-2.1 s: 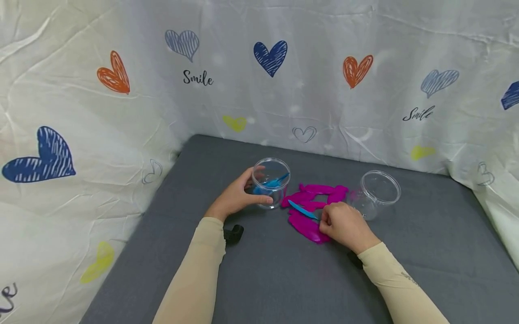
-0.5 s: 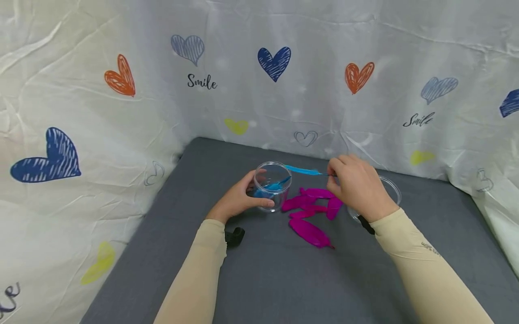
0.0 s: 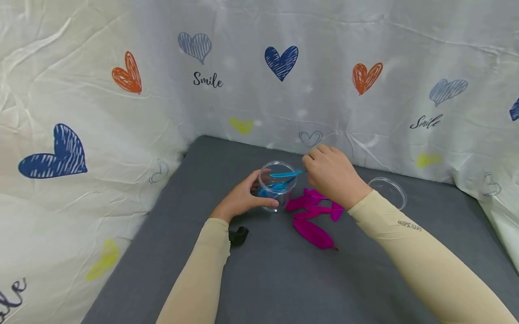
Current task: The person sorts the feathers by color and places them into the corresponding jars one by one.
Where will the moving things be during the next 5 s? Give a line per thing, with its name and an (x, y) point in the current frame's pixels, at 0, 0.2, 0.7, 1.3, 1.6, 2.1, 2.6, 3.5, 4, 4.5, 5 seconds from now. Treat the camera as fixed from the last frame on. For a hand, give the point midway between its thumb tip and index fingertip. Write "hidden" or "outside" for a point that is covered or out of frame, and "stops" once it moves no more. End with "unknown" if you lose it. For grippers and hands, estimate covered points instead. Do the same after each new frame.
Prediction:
blue feather: (285, 175) (278, 173) (279, 187) stops
broad magenta feather: (314, 234) (314, 234) (314, 234) (314, 234) (314, 234) (314, 234) (314, 234) (327, 243) (326, 242) (330, 226) (359, 196)
left hand: (258, 184) (258, 184) (259, 184) (251, 177) (242, 181) (250, 181) (281, 173) (320, 244) (319, 244) (331, 226) (361, 176)
right hand: (297, 169) (290, 168) (279, 174) (359, 180) (389, 191) (381, 188) (364, 191) (362, 189) stops

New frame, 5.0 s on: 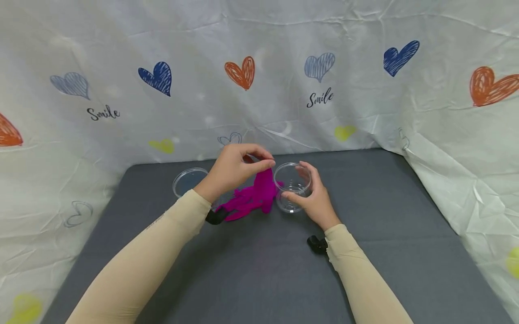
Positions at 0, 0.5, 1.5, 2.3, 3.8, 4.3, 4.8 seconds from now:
broad magenta feather: (264, 184) (288, 167) (287, 186) (293, 192) stops
narrow magenta feather: (246, 207) (246, 207) (246, 207) (246, 207) hidden (261, 199) (261, 176)
left hand: (258, 165) (278, 143) (282, 174) (260, 175) (252, 205) (251, 197) (248, 177)

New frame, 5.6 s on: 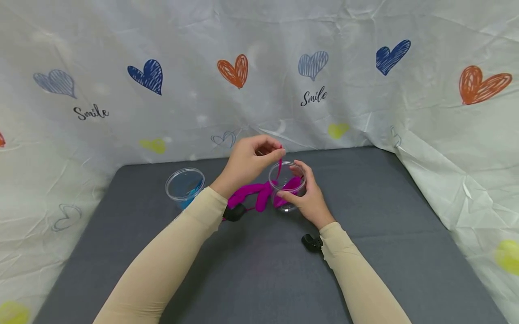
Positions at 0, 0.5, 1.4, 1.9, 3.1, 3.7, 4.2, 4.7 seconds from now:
narrow magenta feather: (280, 164) (279, 177) (280, 188) stops
magenta feather: (251, 189) (251, 189) (251, 189) (251, 189) (251, 188) (249, 182) (249, 165) (265, 162)
left hand: (269, 153) (268, 165) (260, 165) (233, 175) (220, 195) (221, 195) (222, 175) (234, 166)

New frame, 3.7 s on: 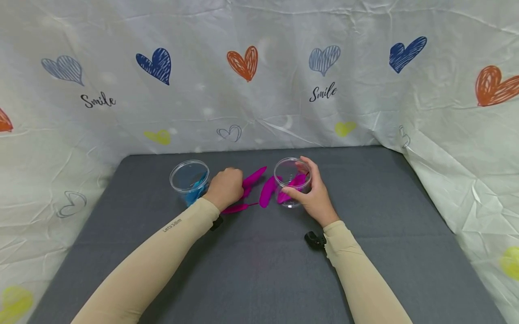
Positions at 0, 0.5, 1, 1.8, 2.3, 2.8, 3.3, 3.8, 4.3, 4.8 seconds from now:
magenta feather: (254, 176) (254, 160) (271, 157) (290, 171) (297, 177) (299, 178) (291, 176) stops
left hand: (225, 188) (227, 169) (239, 160) (259, 155) (269, 165) (273, 172) (264, 161) (244, 161) (237, 175) (234, 189)

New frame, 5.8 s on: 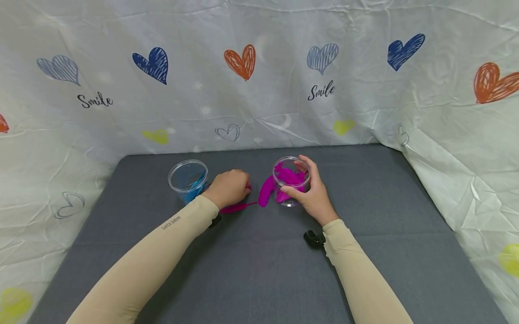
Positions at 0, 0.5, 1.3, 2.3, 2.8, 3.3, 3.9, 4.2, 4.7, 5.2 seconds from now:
magenta feather: (248, 187) (250, 179) (261, 156) (284, 158) (282, 168) (285, 164) (284, 173) (284, 178) stops
left hand: (233, 190) (236, 180) (249, 147) (273, 150) (270, 159) (272, 156) (272, 169) (268, 165) (248, 177) (236, 201)

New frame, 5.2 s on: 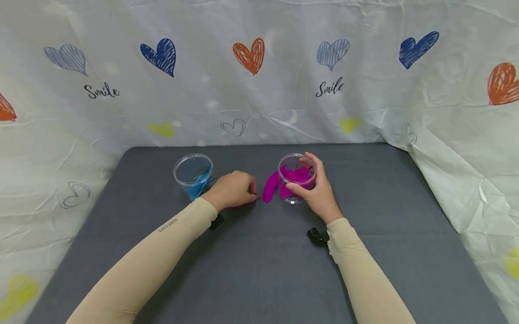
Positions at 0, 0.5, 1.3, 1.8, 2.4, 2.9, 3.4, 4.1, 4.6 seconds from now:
slender dark pink feather: (242, 203) (245, 205) (263, 177) (283, 156) (297, 158) (292, 165) (291, 172) hidden hidden
left hand: (240, 196) (239, 201) (245, 180) (268, 155) (283, 151) (275, 157) (273, 157) (264, 163) (265, 167)

